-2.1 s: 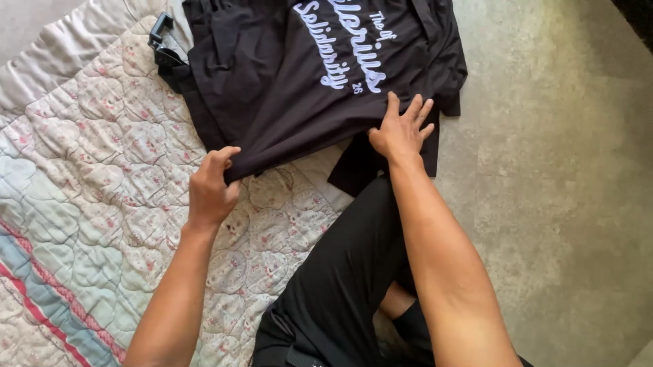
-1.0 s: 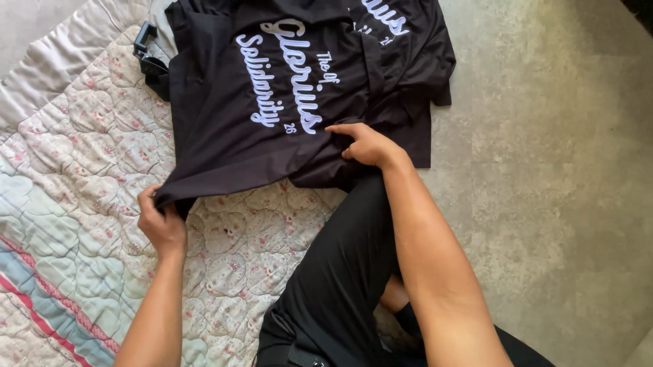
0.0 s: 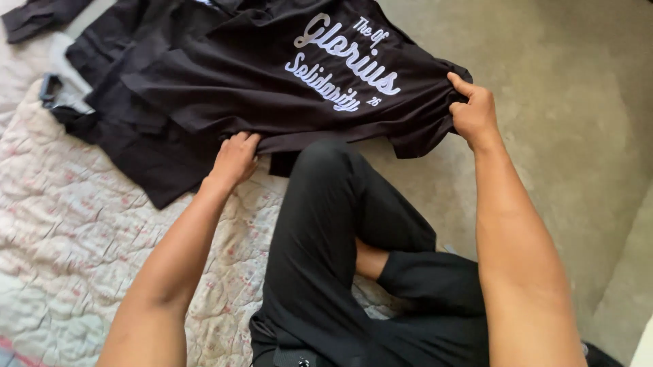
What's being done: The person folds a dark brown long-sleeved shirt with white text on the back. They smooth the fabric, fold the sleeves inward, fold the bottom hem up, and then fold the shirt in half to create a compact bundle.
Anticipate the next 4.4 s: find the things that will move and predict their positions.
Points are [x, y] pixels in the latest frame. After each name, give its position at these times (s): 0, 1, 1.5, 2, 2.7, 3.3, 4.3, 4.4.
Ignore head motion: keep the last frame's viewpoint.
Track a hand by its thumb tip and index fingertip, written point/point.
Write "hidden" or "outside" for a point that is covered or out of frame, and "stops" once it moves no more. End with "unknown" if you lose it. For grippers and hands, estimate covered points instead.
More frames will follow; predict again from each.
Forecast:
dark brown shirt with white lettering: [301, 71] [516, 156] [513, 156] [514, 154] [502, 154] [493, 154] stops
left hand: [256, 157]/[258, 141] [393, 156]/[391, 152] [388, 176]/[394, 163] [378, 155]/[374, 151] [410, 163]/[434, 131] [392, 167]/[420, 129] [408, 175]/[417, 136] [403, 187]/[415, 147]
right hand: [456, 108]/[450, 72] [553, 236]/[565, 220] [487, 215]/[504, 190] [476, 199]/[507, 175] [520, 187]/[540, 171] [508, 193]/[536, 186] [503, 193]/[542, 188] [508, 200]/[537, 192]

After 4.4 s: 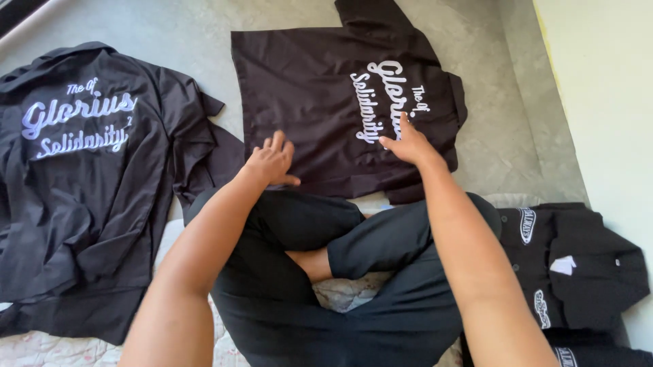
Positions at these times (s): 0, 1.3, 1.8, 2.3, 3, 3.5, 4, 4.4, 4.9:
dark brown shirt with white lettering: [347, 110] [348, 106] [347, 103] [345, 98] [342, 94] [344, 106] [345, 96] [345, 99] [347, 102]
left hand: [299, 184]/[288, 147] [257, 161]/[258, 159] [247, 148]/[242, 139] [247, 140]/[239, 131] [227, 134]/[223, 135] [235, 145]/[231, 140] [234, 130]/[230, 125] [241, 140]/[229, 134] [243, 158]/[238, 152]
right hand: [382, 139]/[403, 115] [449, 144]/[457, 135] [448, 137]/[462, 116] [456, 134]/[452, 103] [446, 122]/[443, 123] [445, 133]/[441, 127] [447, 111]/[442, 106] [457, 123]/[465, 107] [447, 152]/[455, 145]

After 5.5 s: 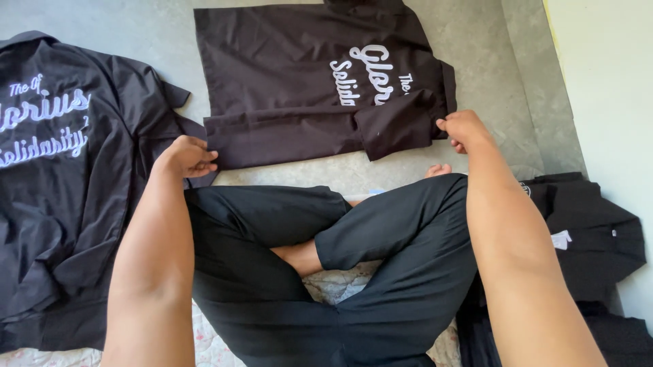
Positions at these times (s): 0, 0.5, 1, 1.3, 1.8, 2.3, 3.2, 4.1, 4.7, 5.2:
dark brown shirt with white lettering: [323, 86] [327, 81] [326, 79] [328, 81] [332, 79] [341, 75] [341, 76] [339, 76] [335, 76] [335, 72]
left hand: [215, 154]/[208, 146] [206, 116]/[202, 116] [216, 114]/[192, 107] [254, 121]/[236, 102] [371, 137]/[358, 125] [376, 100]/[359, 98] [378, 114]/[368, 97] [371, 110]/[357, 99] [381, 110]/[367, 82] [376, 117]/[374, 87]
right hand: [441, 124]/[449, 121] [437, 100]/[438, 97] [437, 97]/[442, 87] [453, 106]/[460, 99] [436, 113]/[449, 94] [425, 93]/[451, 66] [440, 88]/[433, 63] [435, 82]/[447, 54] [417, 96]/[422, 75] [353, 142]/[360, 105]

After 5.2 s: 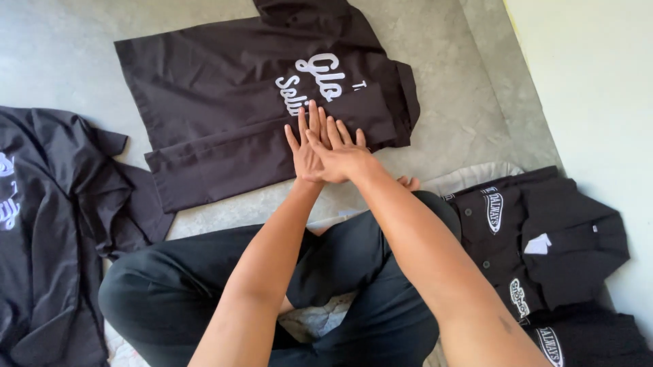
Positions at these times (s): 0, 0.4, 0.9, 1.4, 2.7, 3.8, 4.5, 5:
dark brown shirt with white lettering: [271, 106] [272, 110] [271, 110] [275, 112] [274, 138] [273, 131] stops
left hand: [330, 142]/[322, 110] [346, 150]/[324, 115] [336, 153]/[314, 116] [322, 158]/[291, 121] [193, 187]/[170, 173] [251, 206]/[225, 185] [217, 166]/[197, 151] [129, 103]/[102, 90]
right hand: [305, 177]/[309, 134] [335, 146]/[346, 119] [336, 142]/[370, 98] [341, 164]/[373, 100] [334, 188]/[370, 139] [331, 158]/[335, 118] [329, 130]/[338, 106] [360, 49]/[368, 26]

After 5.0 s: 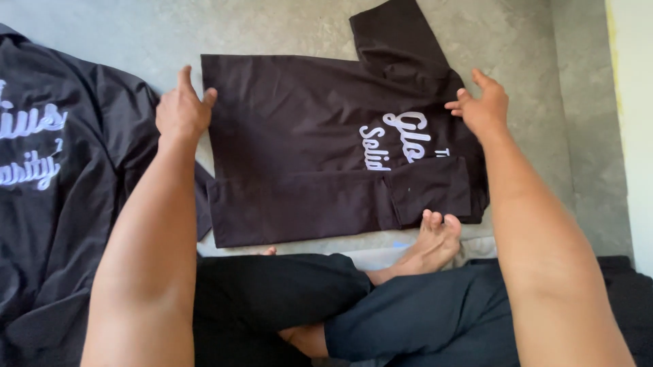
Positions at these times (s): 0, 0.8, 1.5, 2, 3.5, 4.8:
dark brown shirt with white lettering: [342, 151] [341, 150] [346, 176] [347, 182] [352, 186] [350, 189]
left hand: [211, 89]/[186, 67] [180, 75]/[177, 65] [200, 164]/[181, 136] [210, 186]/[194, 151] [364, 185]/[366, 162] [393, 191]/[388, 187]
right hand: [464, 92]/[476, 71] [471, 71]/[473, 61] [472, 156]/[475, 138] [474, 164]/[478, 150] [469, 176]/[474, 161] [474, 179]/[478, 188]

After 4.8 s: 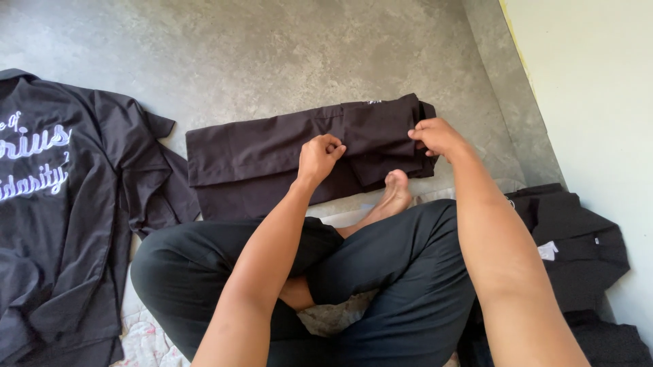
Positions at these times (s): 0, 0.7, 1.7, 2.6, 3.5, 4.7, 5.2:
left hand: [344, 150]/[340, 148] [369, 138]/[364, 107] [365, 134]/[358, 106] [330, 148]/[319, 111] [203, 142]/[180, 127] [254, 172]/[253, 160] [249, 174]/[250, 159]
right hand: [412, 133]/[417, 140] [389, 117]/[402, 90] [395, 104]/[412, 87] [340, 130]/[353, 107] [335, 151]/[356, 100] [372, 152]/[366, 134] [374, 139]/[372, 133]

